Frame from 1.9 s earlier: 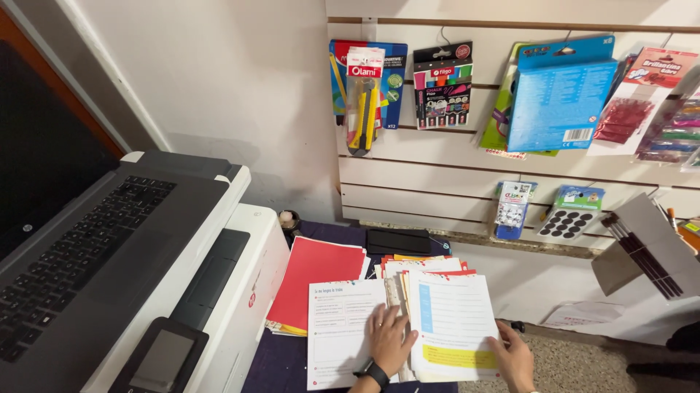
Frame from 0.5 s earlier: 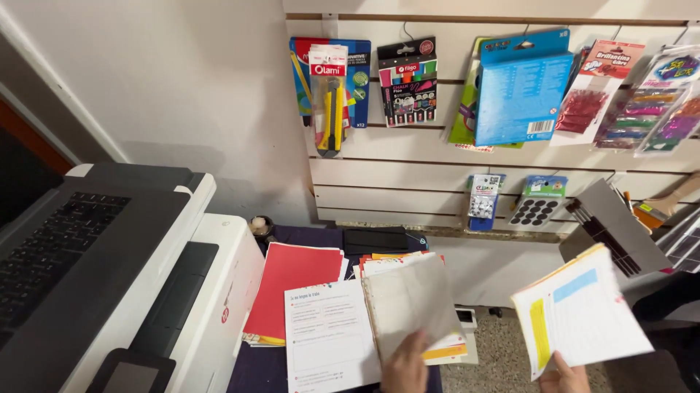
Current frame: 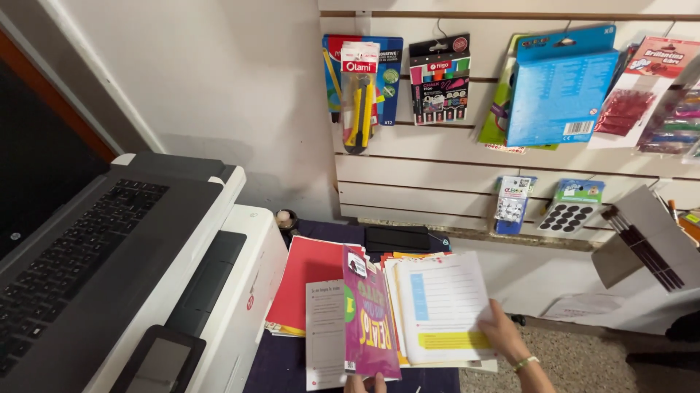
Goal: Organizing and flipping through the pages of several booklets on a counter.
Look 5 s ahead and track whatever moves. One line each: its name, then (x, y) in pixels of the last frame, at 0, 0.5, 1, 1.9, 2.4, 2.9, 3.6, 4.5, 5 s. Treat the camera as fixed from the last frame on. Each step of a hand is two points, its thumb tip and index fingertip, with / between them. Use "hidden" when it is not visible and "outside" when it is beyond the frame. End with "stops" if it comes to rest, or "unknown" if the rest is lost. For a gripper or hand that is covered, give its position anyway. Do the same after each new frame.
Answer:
open workbook with purple cover: (352, 327) (388, 324) (386, 323) (386, 324) (386, 324) (386, 325) (377, 325) (382, 325) (382, 329)
cream worksheet with blue labels and white reverse: (327, 333) (327, 333) (327, 333) (351, 328) (351, 326) (349, 325) (411, 326) (421, 328) (454, 330)
left hand: (380, 366)/(359, 352) (408, 367)/(402, 339) (336, 348)/(307, 320) (320, 341)/(316, 339) (321, 339)/(314, 332) (316, 338)/(316, 335) (390, 317)/(396, 314) (381, 293)/(380, 272) (381, 293)/(379, 273)
right hand: (481, 323)/(482, 306) (497, 303)/(501, 292) (453, 343)/(448, 331) (432, 359)/(425, 348) (431, 357)/(425, 347) (429, 358)/(421, 348) (438, 313)/(438, 314) (467, 329)/(461, 337) unknown

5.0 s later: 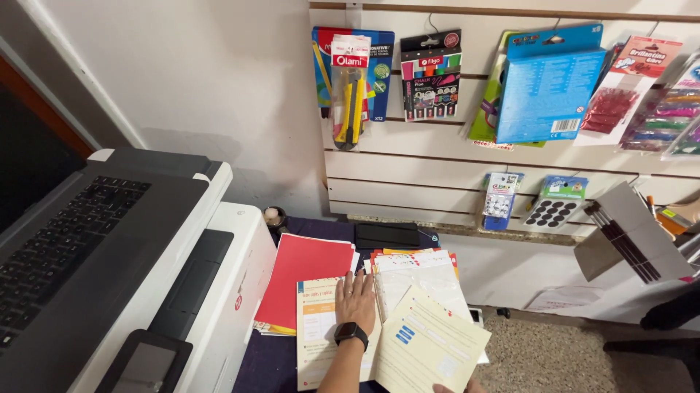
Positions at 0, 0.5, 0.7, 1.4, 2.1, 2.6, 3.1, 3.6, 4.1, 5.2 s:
cream worksheet with blue labels and white reverse: (451, 333) (489, 334) (521, 328) (456, 322) stops
yellow-orange bordered worksheet: hidden hidden hidden hidden (420, 317) (418, 330) (419, 334) (427, 348) hidden (427, 348)
left hand: (373, 293)/(371, 273) (373, 294)/(371, 273) (373, 293)/(369, 273) (334, 309)/(315, 279) (410, 332)/(417, 323) (367, 304)/(360, 282) (366, 302)/(360, 280) (367, 301)/(359, 279) (368, 301)/(361, 280) (380, 320)/(391, 317)

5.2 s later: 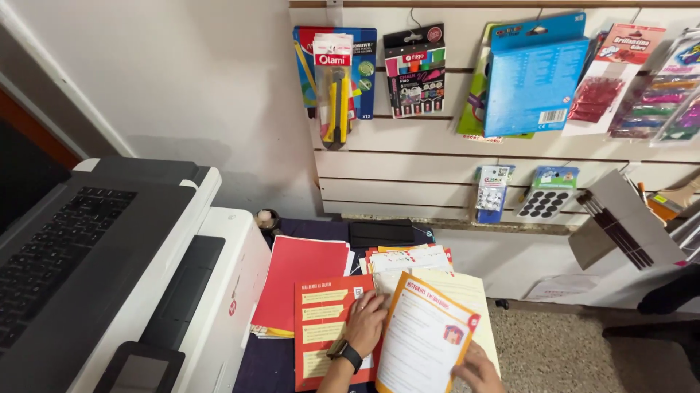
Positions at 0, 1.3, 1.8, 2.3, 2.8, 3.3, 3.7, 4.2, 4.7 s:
yellow-orange bordered worksheet: (425, 340) (465, 360) (416, 327) (426, 326) (422, 321) (428, 321) (425, 305) (417, 306) (417, 306)
red page with orange-bordered white reverse: (335, 332) (335, 332) (335, 332) (335, 332) (335, 332) (335, 332) (340, 330) (341, 327) (403, 320)
left hand: (377, 314)/(389, 311) (392, 319)/(394, 305) (387, 312)/(392, 289) (372, 301)/(370, 282) (383, 359)/(383, 326) (399, 352)/(395, 324) (329, 313)/(310, 281) (327, 309)/(308, 293) (394, 329)/(399, 320)
right hand: (454, 366)/(444, 346) (493, 391)/(489, 363) (460, 331)/(468, 308) (465, 316)/(475, 297) (462, 311)/(470, 300) (472, 307)/(479, 296) (469, 286)/(474, 275) (459, 288)/(475, 271) (416, 291)/(419, 291)

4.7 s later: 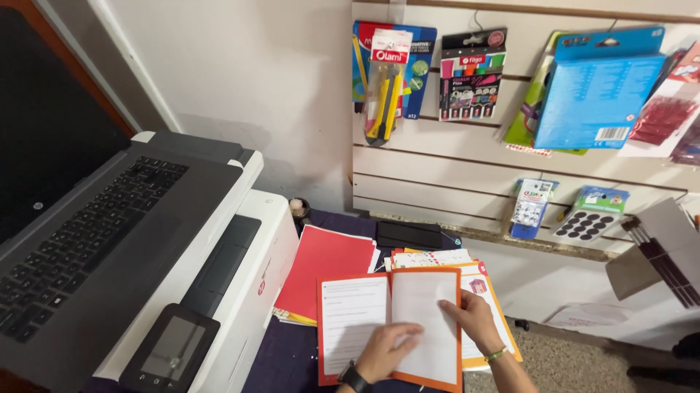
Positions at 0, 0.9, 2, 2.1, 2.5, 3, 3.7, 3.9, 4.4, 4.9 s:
red page with orange-bordered white reverse: (425, 329) (434, 337) (392, 310) (409, 322) (438, 335) (429, 334) (392, 323) (413, 332) (431, 336) (448, 343)
left hand: (416, 336)/(421, 328) (385, 300)/(376, 275) (389, 309)/(378, 280) (396, 311)/(378, 283) (385, 300)/(378, 278) (386, 300)/(377, 275) (396, 323)/(393, 300) (405, 330)/(403, 308) (388, 305)/(386, 281) (389, 305)/(386, 283)
right hand: (441, 301)/(443, 302) (460, 325)/(465, 323) (354, 355)/(376, 312) (373, 346)/(396, 326) (455, 351)/(465, 352) (465, 346)/(466, 345) (408, 319)/(413, 293) (421, 323)/(445, 289) (454, 336)/(454, 349) (474, 354)/(472, 364)

